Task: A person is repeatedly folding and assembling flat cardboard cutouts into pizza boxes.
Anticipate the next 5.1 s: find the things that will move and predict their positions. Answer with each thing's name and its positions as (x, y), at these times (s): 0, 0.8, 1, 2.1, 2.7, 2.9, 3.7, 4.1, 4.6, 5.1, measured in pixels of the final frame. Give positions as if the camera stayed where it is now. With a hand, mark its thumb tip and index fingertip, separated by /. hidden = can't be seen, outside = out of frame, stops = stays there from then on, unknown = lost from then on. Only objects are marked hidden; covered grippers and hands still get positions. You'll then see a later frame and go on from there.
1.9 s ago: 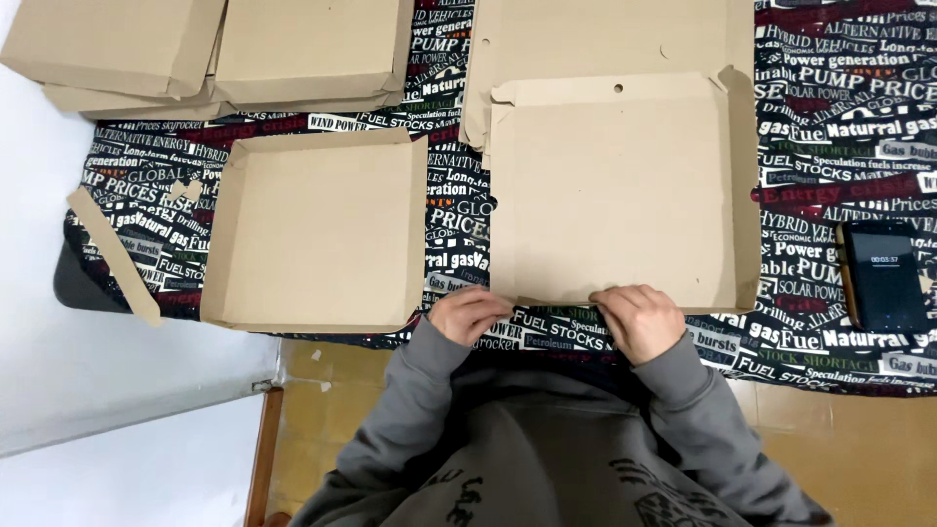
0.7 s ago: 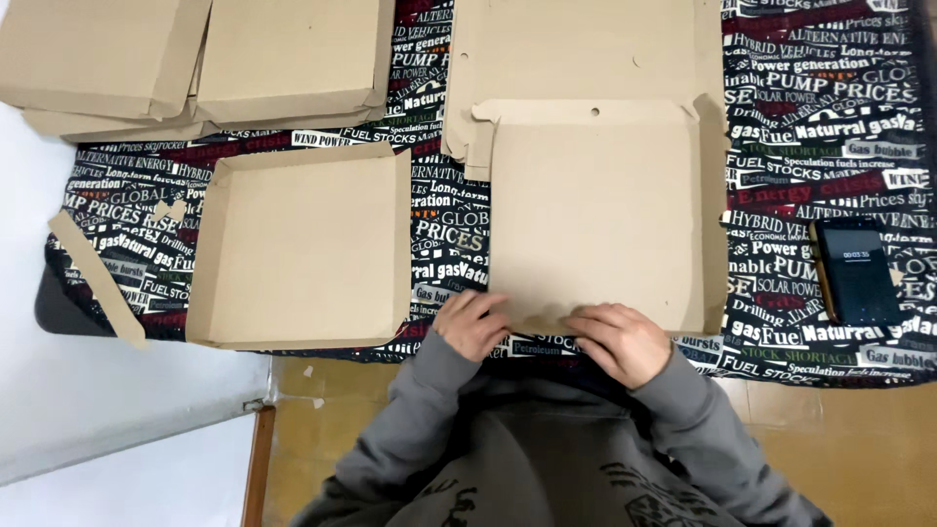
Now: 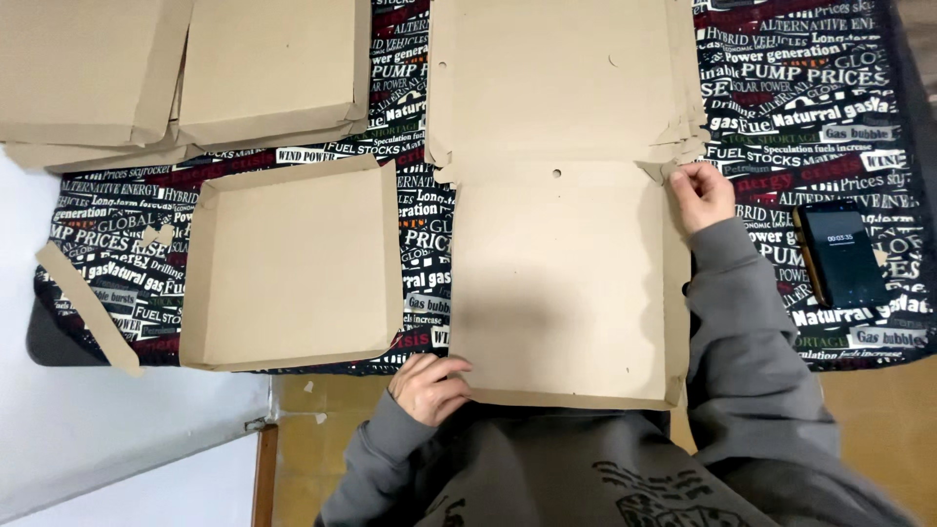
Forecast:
cardboard box base tray with hole: (564, 285) (560, 302) (557, 307) (556, 319) (550, 297) (545, 305) (553, 204) (556, 189) stops
cardboard box lid: (294, 266) (294, 266) (294, 266) (294, 266) (294, 266) (294, 266) (275, 260) (285, 240) (313, 262) (278, 288)
left hand: (470, 390)/(462, 397) (476, 377)/(460, 326) (444, 281)/(435, 260) (453, 222)/(451, 214) (445, 203)/(433, 189) (422, 240)/(392, 221) (392, 316)/(372, 314) (389, 319)/(383, 312) (402, 368)/(396, 362) (370, 384)/(367, 380)
right hand: (668, 176)/(668, 178) (651, 183)/(637, 180) (651, 186)/(639, 183) (645, 193)/(621, 194) (673, 169)/(643, 165) (684, 205)/(683, 191) (673, 209)/(670, 193) (606, 231)/(605, 203) (416, 340)/(397, 307) (385, 319)/(412, 299)

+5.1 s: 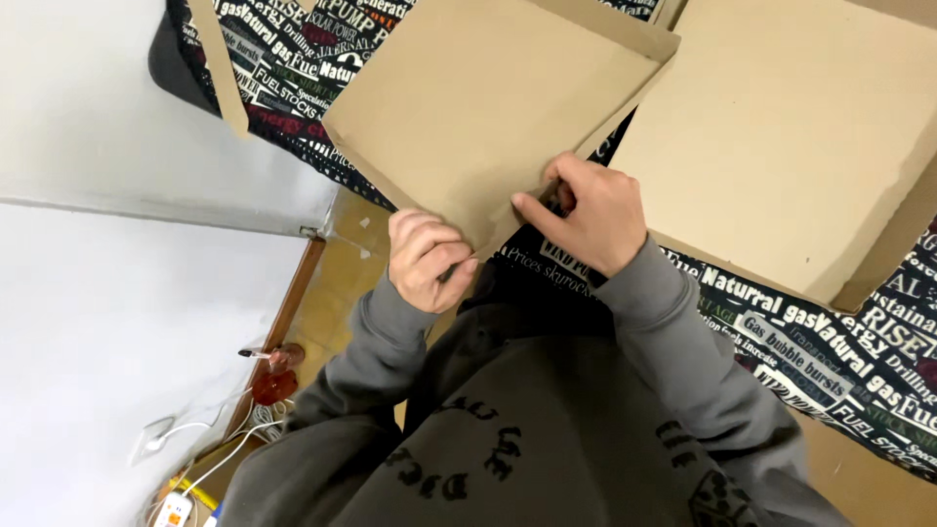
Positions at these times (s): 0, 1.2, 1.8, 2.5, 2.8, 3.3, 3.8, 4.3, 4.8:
cardboard box lid: (490, 110) (728, 61) outside (792, 149) (800, 141) (802, 103) (744, 161) (680, 211) (680, 207)
left hand: (478, 262)/(471, 255) (532, 304)/(522, 293) (619, 190)/(642, 168) (595, 198)/(571, 196) (608, 198)/(575, 192) (626, 178)/(580, 137) (597, 163)/(597, 141) (582, 68)/(579, 56) (557, 54)/(561, 62)
right hand: (516, 201)/(552, 193) (676, 288)/(745, 234) outside (828, 288)/(852, 279) (826, 282)/(869, 273) (822, 255)/(861, 237) (817, 279)/(839, 267) (780, 306)/(802, 277) (796, 303)/(813, 270)

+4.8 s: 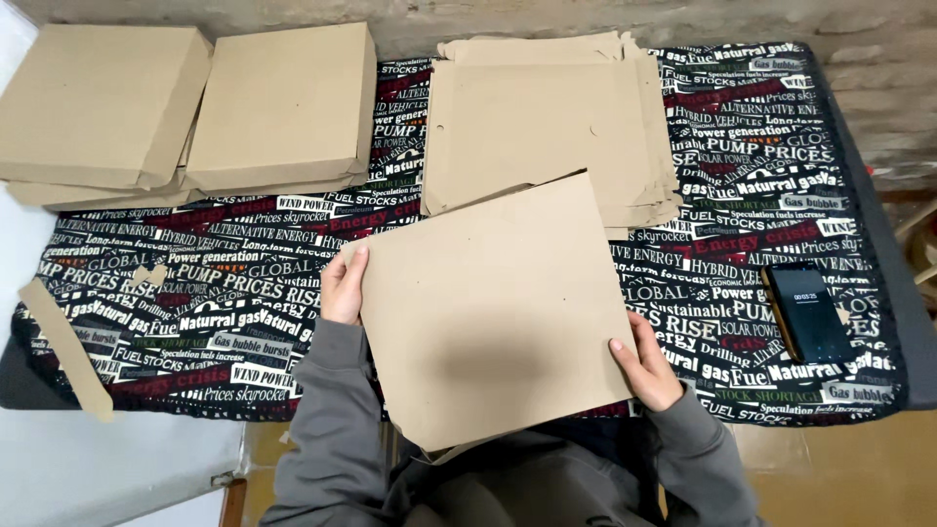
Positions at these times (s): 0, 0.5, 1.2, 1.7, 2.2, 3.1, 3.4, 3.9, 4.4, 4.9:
cardboard box lid: (495, 312) (496, 304) (495, 321) (519, 297) (528, 281) (317, 139) (299, 112) (270, 104) stops
flat cardboard box cutout: (545, 124) (545, 124) (545, 124) (545, 124) (545, 124) (545, 124) (545, 124) (545, 124) (545, 124) (621, 41)
left hand: (364, 246)/(371, 249) (365, 255)/(372, 253) (342, 247)/(369, 245) (393, 291)/(380, 274) (449, 387)/(399, 304) (203, 231)/(195, 229) (268, 203)/(206, 194) (313, 166)/(252, 144) (426, 208)/(435, 195) (456, 214)/(459, 212)
right hand: (618, 339)/(617, 311) (621, 348)/(622, 305) (613, 341)/(612, 305) (634, 334)/(637, 300) (637, 319)/(640, 291) (393, 150)/(404, 126) (358, 127)/(384, 113) (391, 194)/(382, 164) (540, 225)/(538, 202) (537, 221)/(536, 209)

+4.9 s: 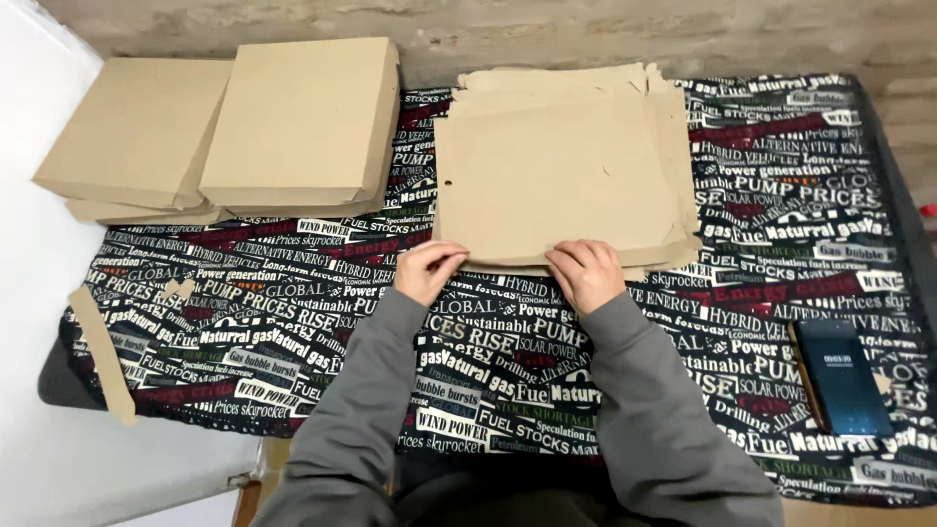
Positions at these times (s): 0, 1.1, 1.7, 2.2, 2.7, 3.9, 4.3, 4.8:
flat cardboard box cutout: (559, 176) (559, 191) (543, 197) (527, 197) (512, 204) (547, 208) (549, 210) (507, 197)
left hand: (465, 255)/(469, 252) (483, 274)/(488, 265) (462, 264)/(463, 256) (444, 250)/(421, 224) (496, 316)/(479, 288) (503, 300)/(498, 300) (500, 305)/(497, 285) (427, 251)/(432, 242)
right hand: (549, 264)/(548, 251) (545, 269)/(550, 268) (543, 279)/(544, 265) (548, 286)/(545, 283) (523, 317)/(521, 281) (520, 292)/(521, 288) (515, 296)/(513, 288) (601, 263)/(586, 249)

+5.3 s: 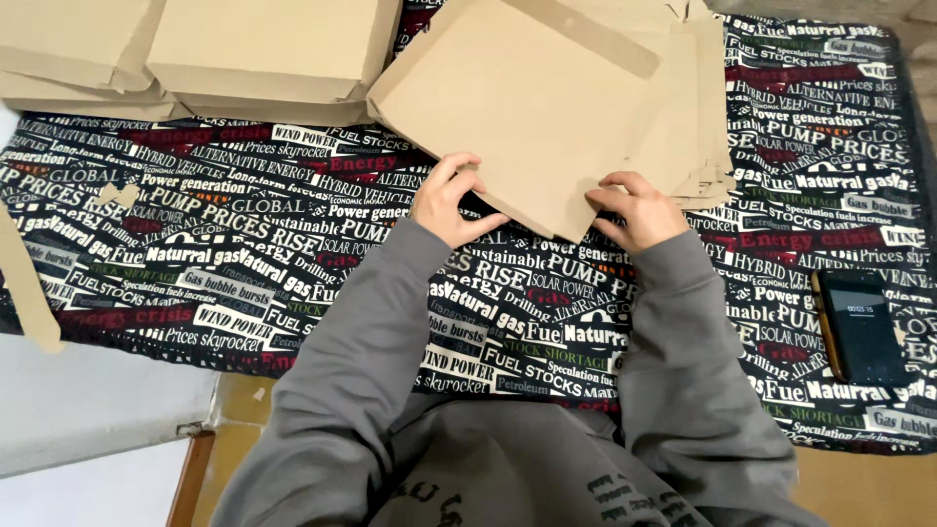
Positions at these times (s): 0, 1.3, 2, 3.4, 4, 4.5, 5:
flat cardboard box cutout: (527, 114) (541, 138) (504, 48) (247, 8) stops
flat cardboard box cutout: hidden hidden hidden (535, 158) (541, 116) (551, 108) (564, 108)
left hand: (506, 215)/(482, 192) (436, 161)/(404, 144) (367, 141)/(354, 109) (409, 174)/(430, 135) (475, 196)/(458, 175) (457, 187)/(460, 182) (473, 190)/(477, 180)
right hand: (598, 221)/(591, 196) (638, 192)/(656, 151) (693, 153)/(680, 128) (656, 172)/(648, 188) (588, 208)/(582, 197) (614, 199)/(611, 184) (612, 200)/(609, 193)

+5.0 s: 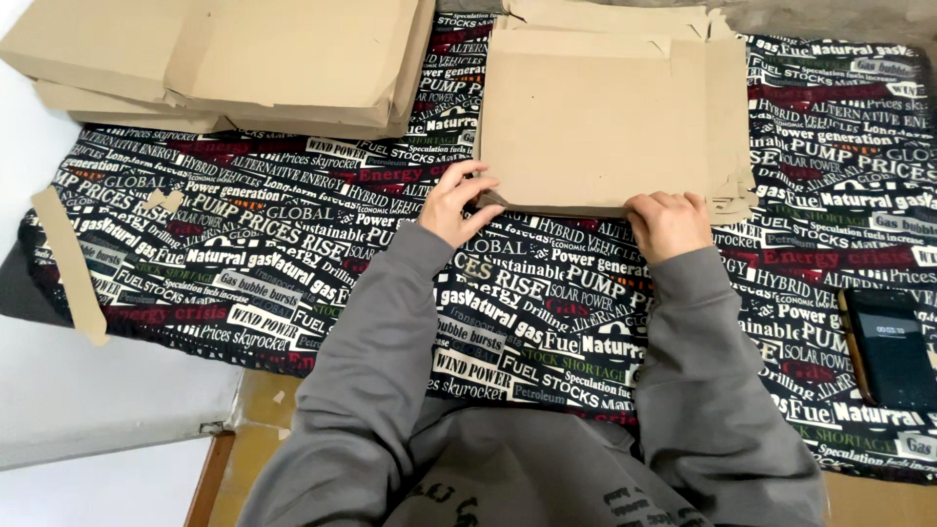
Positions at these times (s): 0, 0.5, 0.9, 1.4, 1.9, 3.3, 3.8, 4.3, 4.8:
flat cardboard box cutout: (286, 44) (286, 44) (286, 44) (286, 44) (286, 44) (286, 44) (286, 44) (309, 25) (497, 0)
flat cardboard box cutout: (586, 124) (574, 145) (551, 241) (555, 253) (550, 265) (568, 165) (581, 121) (580, 121) (599, 130)
left hand: (496, 202)/(499, 192) (460, 225)/(457, 218) (409, 309)/(411, 308) (414, 322)/(414, 319) (422, 324)/(420, 323) (452, 275)/(443, 283) (485, 180)/(458, 137) (393, 98)/(390, 93) (429, 105)/(386, 75)
right hand: (632, 214)/(629, 207) (690, 182)/(694, 176) (691, 179)/(697, 169) (690, 190)/(694, 161) (713, 172)/(685, 174) (752, 167)/(734, 153) (683, 183)/(699, 161) (682, 181)/(698, 167) (721, 164)/(732, 150)

